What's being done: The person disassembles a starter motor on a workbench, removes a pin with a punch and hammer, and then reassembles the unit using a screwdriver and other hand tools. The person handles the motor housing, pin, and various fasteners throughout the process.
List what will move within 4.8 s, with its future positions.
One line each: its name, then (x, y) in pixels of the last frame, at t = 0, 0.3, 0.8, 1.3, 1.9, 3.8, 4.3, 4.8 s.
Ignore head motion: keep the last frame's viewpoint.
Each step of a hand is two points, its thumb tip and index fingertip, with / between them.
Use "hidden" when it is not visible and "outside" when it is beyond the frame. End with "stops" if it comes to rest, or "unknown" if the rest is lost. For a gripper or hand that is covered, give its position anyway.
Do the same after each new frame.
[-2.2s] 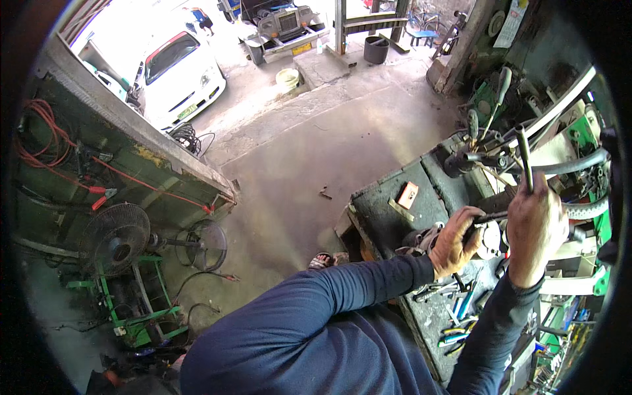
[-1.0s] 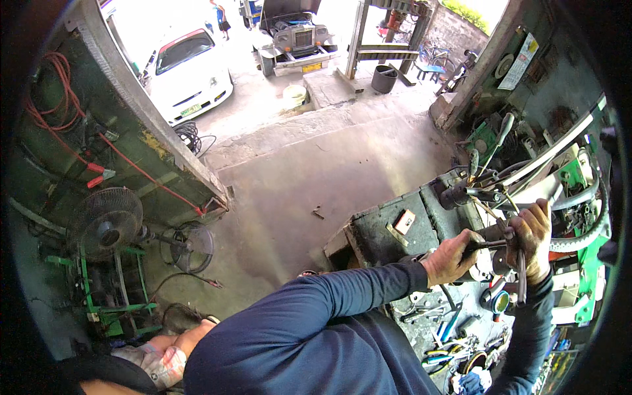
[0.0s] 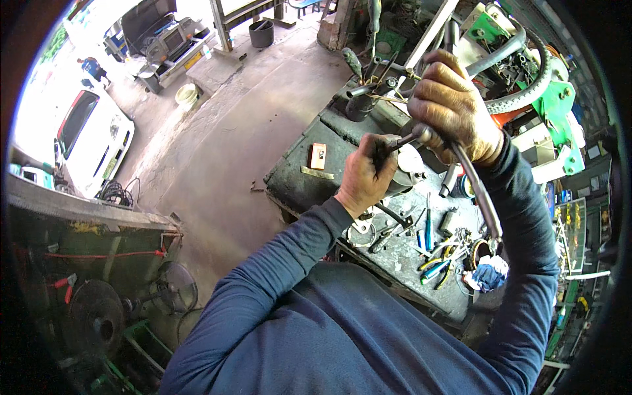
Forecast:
T-handle socket wrench: (430, 133) (422, 127) (427, 119) (429, 120) (463, 127) (459, 160) (478, 165) (461, 169)
starter motor: (397, 176) (397, 176) (384, 179) (384, 190) (381, 174) (371, 186) (381, 181) (375, 184)
left hand: (393, 154)/(389, 142) (393, 153)/(391, 143) (364, 221)/(346, 166) (362, 226)/(346, 184) (358, 216)/(345, 178) (408, 196)/(417, 179) (402, 202)/(423, 172) (400, 198)/(420, 172)
right hand: (409, 133)/(413, 108) (417, 126)/(385, 97) (399, 129)/(398, 97) (405, 82)/(429, 104) (445, 91)/(464, 103) (456, 139)/(467, 152) (459, 134)/(466, 147) (435, 160)/(456, 143)

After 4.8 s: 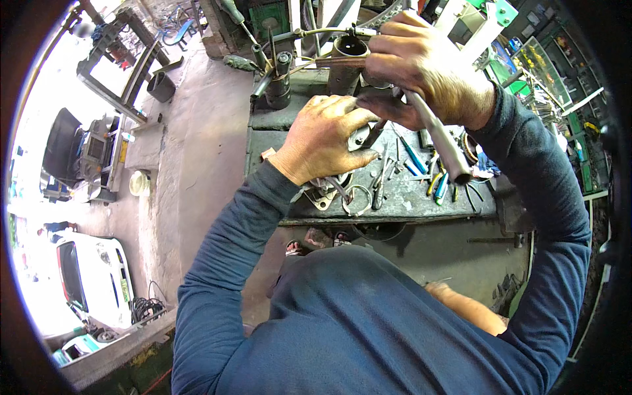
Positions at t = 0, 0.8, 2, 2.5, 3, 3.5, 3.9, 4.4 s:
T-handle socket wrench: (403, 97) (435, 116) (401, 99) (425, 103) (419, 97) (415, 42) (341, 49) (314, 45)
starter motor: (336, 158) (337, 167) (327, 168) (338, 167) (334, 166) (339, 143) stops
left hand: (367, 156)/(368, 119) (383, 164)/(378, 120) (378, 151)/(360, 106) (389, 152)/(371, 116) (383, 146)/(370, 112) (361, 149)/(315, 87) (364, 159)/(316, 112) (369, 153)/(325, 115)
right hand: (371, 106)/(381, 76) (412, 71)/(435, 93) (374, 87)/(393, 80) (383, 71)/(404, 74) (383, 52)/(394, 52) (360, 12)/(390, 28) (294, 40)/(310, 38) (293, 51)/(307, 39)

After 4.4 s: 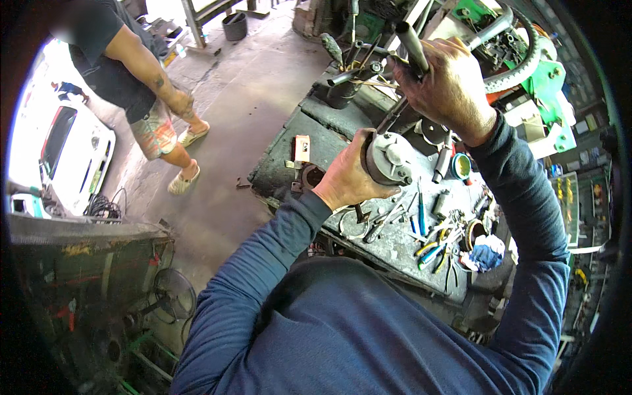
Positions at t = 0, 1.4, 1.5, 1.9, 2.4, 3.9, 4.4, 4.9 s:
T-handle socket wrench: (415, 74) (521, 104) (516, 122) (509, 118) (446, 97) (414, 131) (470, 146) (471, 136)
left hand: (396, 192)/(379, 137) (378, 189)/(356, 133) (365, 194)/(339, 139) (320, 213)/(306, 191) (329, 197)/(316, 174) (393, 140)/(392, 136) (426, 165)/(427, 156) (431, 166)/(419, 158)
right hand: (394, 68)/(412, 65) (523, 81)/(513, 81) (531, 97)/(514, 97) (504, 118)/(508, 92) (448, 127)/(437, 117) (408, 107)/(415, 83) (445, 134)/(441, 111) (442, 138)/(448, 108)

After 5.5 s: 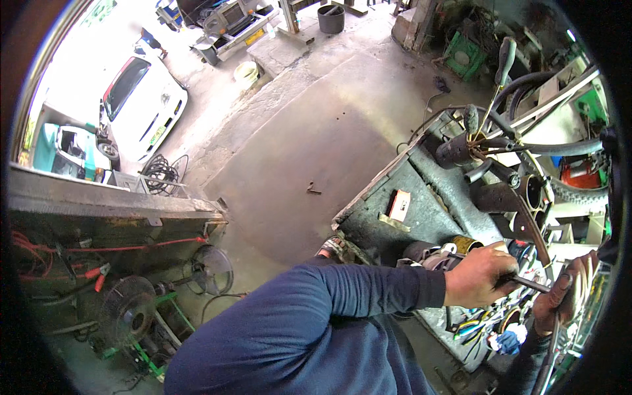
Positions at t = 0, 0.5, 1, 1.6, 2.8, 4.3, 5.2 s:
T-handle socket wrench: (553, 293) (558, 298) (555, 332) (545, 314) (556, 302) (542, 308) (554, 291)
starter motor: (444, 267) (444, 272) (480, 288) (471, 282) (449, 268) (472, 283) (476, 283)
left hand: (507, 290)/(504, 279) (511, 288)/(508, 279) (473, 300)/(502, 271) (488, 296)/(499, 280) (492, 301)/(501, 286) (481, 296)/(505, 268) (485, 292)/(504, 267)
right hand: (567, 278)/(575, 258) (570, 269)/(580, 259) (571, 294)/(569, 292) (540, 317)/(556, 287) (565, 284)/(575, 268) (547, 272)/(549, 294) (560, 276)/(560, 279)

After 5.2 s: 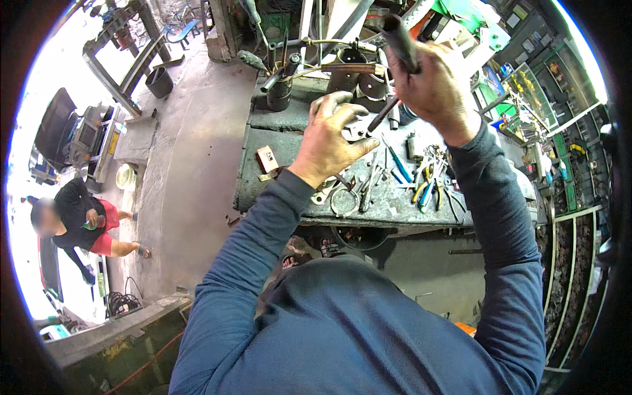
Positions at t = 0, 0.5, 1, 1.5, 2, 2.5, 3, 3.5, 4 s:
T-handle socket wrench: (407, 74) (403, 84) (402, 85) (407, 90) (398, 75) (360, 60) (377, 73) (384, 60) (390, 197)
starter motor: (348, 143) (341, 145) (341, 143) (345, 140) (339, 137) (337, 139) (350, 150) (346, 144) (324, 167)
left hand: (371, 145)/(362, 114) (356, 144)/(359, 129) (362, 145)/(357, 109) (369, 152)/(347, 106) (362, 150)/(331, 97) (360, 155)/(325, 101) (367, 160)/(339, 111) (354, 167)/(336, 110) (359, 161)/(381, 131)
right hand: (393, 61)/(400, 63) (366, 70)/(389, 69) (370, 79)/(386, 70) (375, 76)/(392, 82) (365, 51)/(392, 60) (319, 55)/(335, 48) (346, 58)/(356, 59) (350, 50)/(368, 49) (379, 176)/(389, 180)

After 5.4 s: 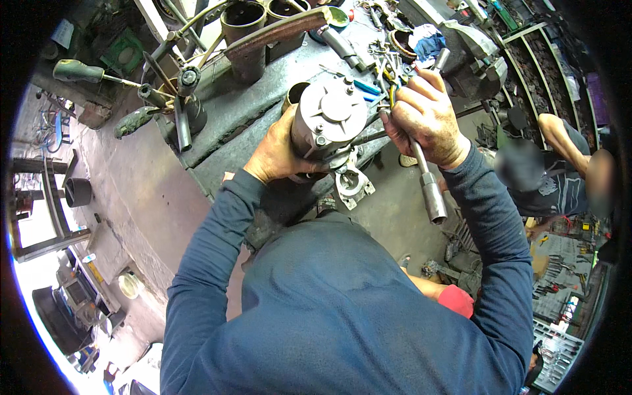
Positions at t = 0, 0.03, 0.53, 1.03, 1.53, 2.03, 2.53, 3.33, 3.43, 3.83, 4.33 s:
T-handle socket wrench: (410, 133) (407, 133) (362, 139) (340, 122) (338, 115) (344, 111) (449, 141) (387, 46) stops
starter motor: (328, 128) (327, 128) (324, 138) (320, 140) (318, 136) (313, 137) (324, 132) (324, 132) (324, 132) (304, 141) (319, 130)
left hand: (322, 169)/(310, 105) (322, 167)/(312, 104) (300, 181)/(283, 136) (329, 142)/(310, 113) (310, 145)/(289, 118) (274, 146)/(272, 126) (260, 199)/(234, 171) (315, 207)/(297, 204) (317, 201)/(294, 203) (335, 186)/(316, 177) (375, 134)/(331, 105)
right hand: (386, 120)/(400, 118) (384, 121)/(399, 118) (352, 122)/(358, 111) (325, 129)/(333, 109) (323, 121)/(341, 106) (323, 104)/(342, 100) (431, 134)/(435, 140) (399, 56)/(399, 50) (386, 87)/(382, 84) (387, 160)/(384, 152) (376, 128)/(372, 122)

